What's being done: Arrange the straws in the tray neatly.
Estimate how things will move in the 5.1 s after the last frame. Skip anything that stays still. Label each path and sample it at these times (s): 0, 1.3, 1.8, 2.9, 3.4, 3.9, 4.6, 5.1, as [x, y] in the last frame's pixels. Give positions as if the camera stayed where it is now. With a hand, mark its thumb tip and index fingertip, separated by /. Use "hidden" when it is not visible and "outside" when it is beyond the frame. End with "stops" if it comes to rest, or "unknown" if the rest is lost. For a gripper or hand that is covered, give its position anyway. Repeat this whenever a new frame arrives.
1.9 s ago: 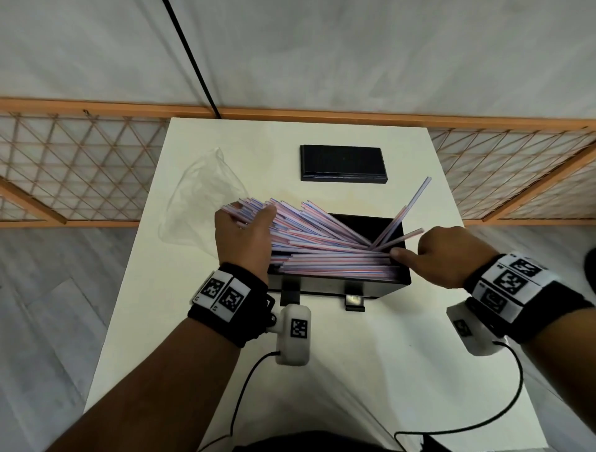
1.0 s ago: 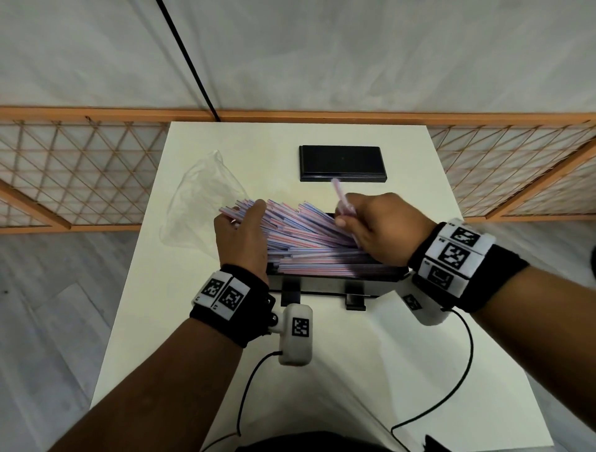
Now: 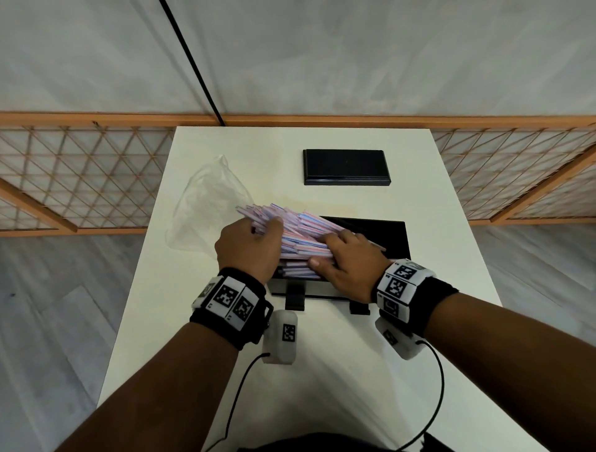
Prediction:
bundle of striped straws: [303, 238] [311, 242] [306, 241] [321, 249] [327, 243] [326, 242] [300, 240] [300, 249]
left hand: [276, 212]/[270, 242] [283, 207]/[286, 208] [275, 196]/[254, 195] [326, 218]/[324, 215] [337, 212]/[336, 208] [338, 205]/[331, 204] [240, 182]/[227, 191] [270, 209]/[261, 211]
right hand: [310, 260]/[318, 240] [305, 264]/[329, 233] [304, 268]/[332, 235] [318, 273]/[328, 243] [326, 271]/[336, 238] [324, 265]/[332, 237] [306, 269]/[323, 241] [293, 273]/[313, 255]

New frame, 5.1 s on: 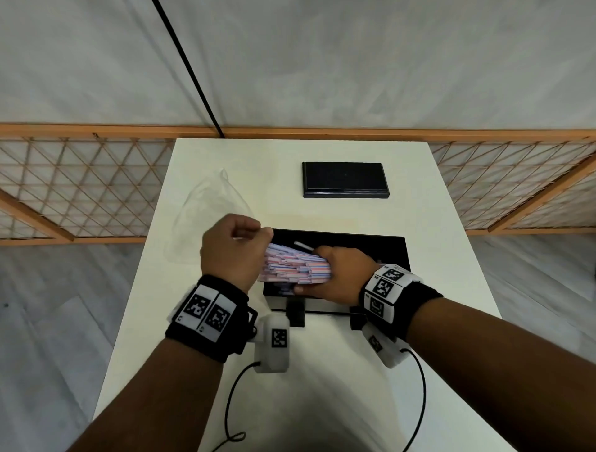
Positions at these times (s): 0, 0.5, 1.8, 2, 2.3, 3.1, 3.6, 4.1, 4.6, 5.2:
bundle of striped straws: [300, 266] [317, 259] hidden hidden [319, 253] [311, 263] hidden hidden hidden [326, 266]
left hand: [270, 226]/[260, 228] [325, 212]/[317, 213] [323, 236]/[305, 242] [321, 238]/[298, 248] [319, 227]/[305, 241] [283, 210]/[284, 210] [335, 214]/[327, 219] [327, 218]/[320, 220] [333, 215]/[323, 223] [343, 226]/[332, 230]
right hand: [292, 290]/[312, 270] [308, 299]/[317, 274] [315, 307]/[305, 266] [318, 308]/[308, 270] [322, 306]/[323, 270] [316, 308]/[325, 259] [317, 295]/[317, 266] [316, 309]/[320, 269] [326, 298]/[327, 271] [325, 289]/[325, 260]

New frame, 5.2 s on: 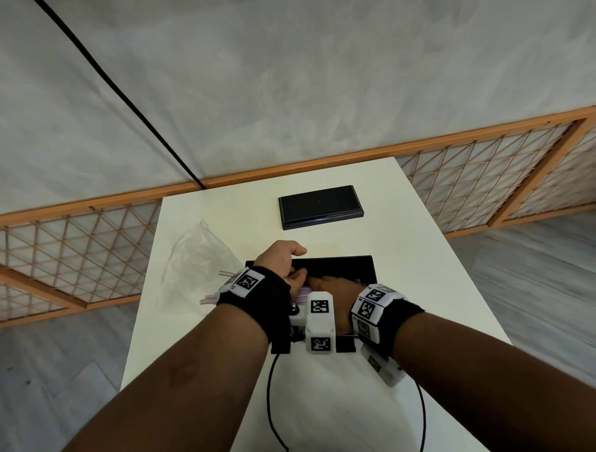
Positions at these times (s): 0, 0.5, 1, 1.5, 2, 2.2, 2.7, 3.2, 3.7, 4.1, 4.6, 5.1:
bundle of striped straws: [300, 295] [289, 297] [264, 298] [270, 281] [277, 286] [278, 284] [270, 286] [288, 298] [283, 295] [279, 293] [286, 298] [287, 297]
left hand: [307, 254]/[301, 260] [273, 244]/[268, 250] [208, 255]/[205, 261] [228, 240]/[236, 257] [228, 250]/[238, 267] [222, 255]/[233, 281] [212, 245]/[240, 264] [241, 265]/[254, 273] [218, 258]/[242, 276] [220, 255]/[234, 269] [221, 264]/[235, 274] [230, 263]/[237, 278]
right hand: [299, 318]/[302, 288] [291, 334]/[294, 273] [267, 328]/[290, 297] [258, 311]/[283, 280] [289, 314]/[300, 288] [279, 311]/[296, 289] [284, 322]/[303, 292] [314, 343]/[330, 321] [279, 338]/[299, 305] [259, 331]/[285, 305] [298, 343]/[311, 314] [289, 338]/[321, 307]

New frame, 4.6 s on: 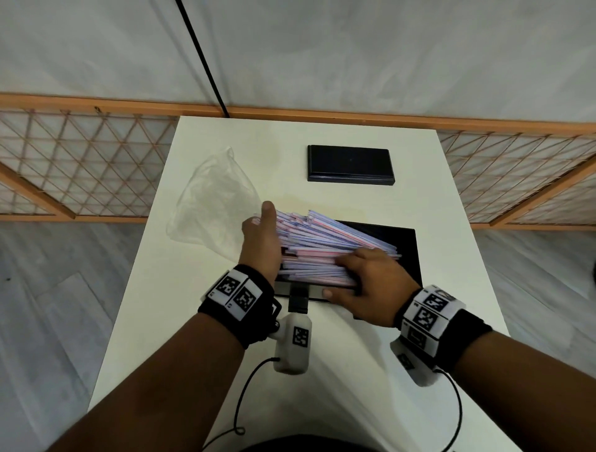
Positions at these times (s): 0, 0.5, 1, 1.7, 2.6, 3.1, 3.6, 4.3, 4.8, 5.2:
left hand: [267, 195]/[263, 213] [274, 198]/[264, 218] [265, 197]/[275, 228] [270, 196]/[274, 233] [271, 203]/[272, 217] [268, 196]/[280, 220] [278, 204]/[300, 227] [296, 211]/[301, 229] [286, 203]/[270, 216] [285, 215]/[276, 234]
right hand: [326, 293]/[336, 269] [320, 287]/[345, 265] [328, 276]/[348, 263] [340, 272]/[349, 259] [311, 263]/[327, 258] [327, 270]/[340, 259] [308, 267]/[324, 254] [338, 270]/[349, 262] [344, 275]/[359, 269] [324, 293]/[339, 272]

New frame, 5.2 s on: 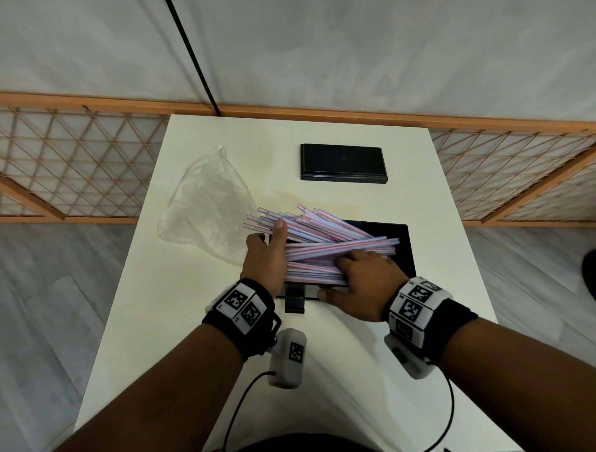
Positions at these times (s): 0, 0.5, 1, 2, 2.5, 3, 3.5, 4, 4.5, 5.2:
bundle of striped straws: [319, 247] [317, 247] [316, 250] [302, 243] [304, 239] [311, 249] [313, 249] [307, 247] [305, 243] [314, 253]
left hand: [278, 215]/[268, 234] [286, 214]/[272, 233] [288, 214]/[285, 222] [250, 199]/[259, 224] [249, 199]/[262, 213] [256, 201]/[255, 213] [275, 204]/[295, 228] [253, 195]/[248, 196] [269, 189]/[264, 204] [271, 194]/[283, 208]
right hand: [317, 293]/[332, 271] [310, 297]/[325, 278] [325, 288]/[348, 256] [306, 268]/[314, 243] [297, 258]/[308, 248] [328, 265]/[344, 247] [322, 267]/[340, 256] [310, 266]/[323, 245] [300, 260]/[313, 244] [330, 262]/[345, 240]

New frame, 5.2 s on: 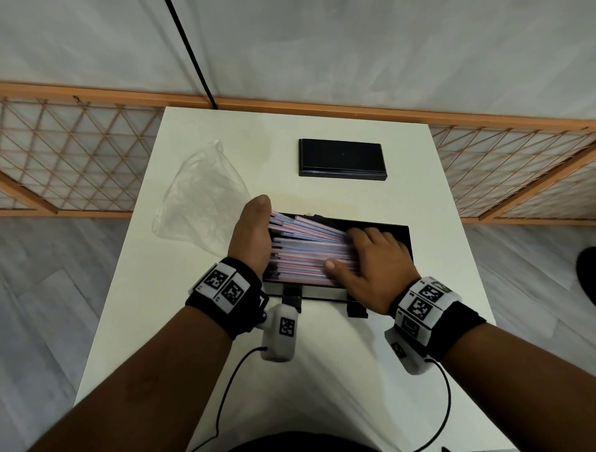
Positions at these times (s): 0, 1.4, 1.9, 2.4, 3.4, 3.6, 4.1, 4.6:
bundle of striped straws: [312, 252] [309, 255] [318, 253] [339, 259] [321, 262] [331, 265] [337, 289] [339, 303]
black rectangular tray: [338, 259] [338, 259] [338, 259] [338, 257] [342, 264] [340, 263] [340, 281] [341, 295]
left hand: [268, 191]/[280, 206] [265, 200]/[267, 208] [305, 224]/[269, 193] [327, 289]/[328, 231] [290, 212]/[259, 195] [336, 292]/[330, 249] [318, 323]/[318, 274] [330, 345]/[325, 295]
right hand: [328, 261]/[343, 239] [309, 270]/[325, 253] [320, 272]/[339, 242] [331, 307]/[339, 244] [310, 302]/[341, 255] [319, 314]/[336, 252] [339, 333]/[342, 293] [338, 354]/[342, 302]

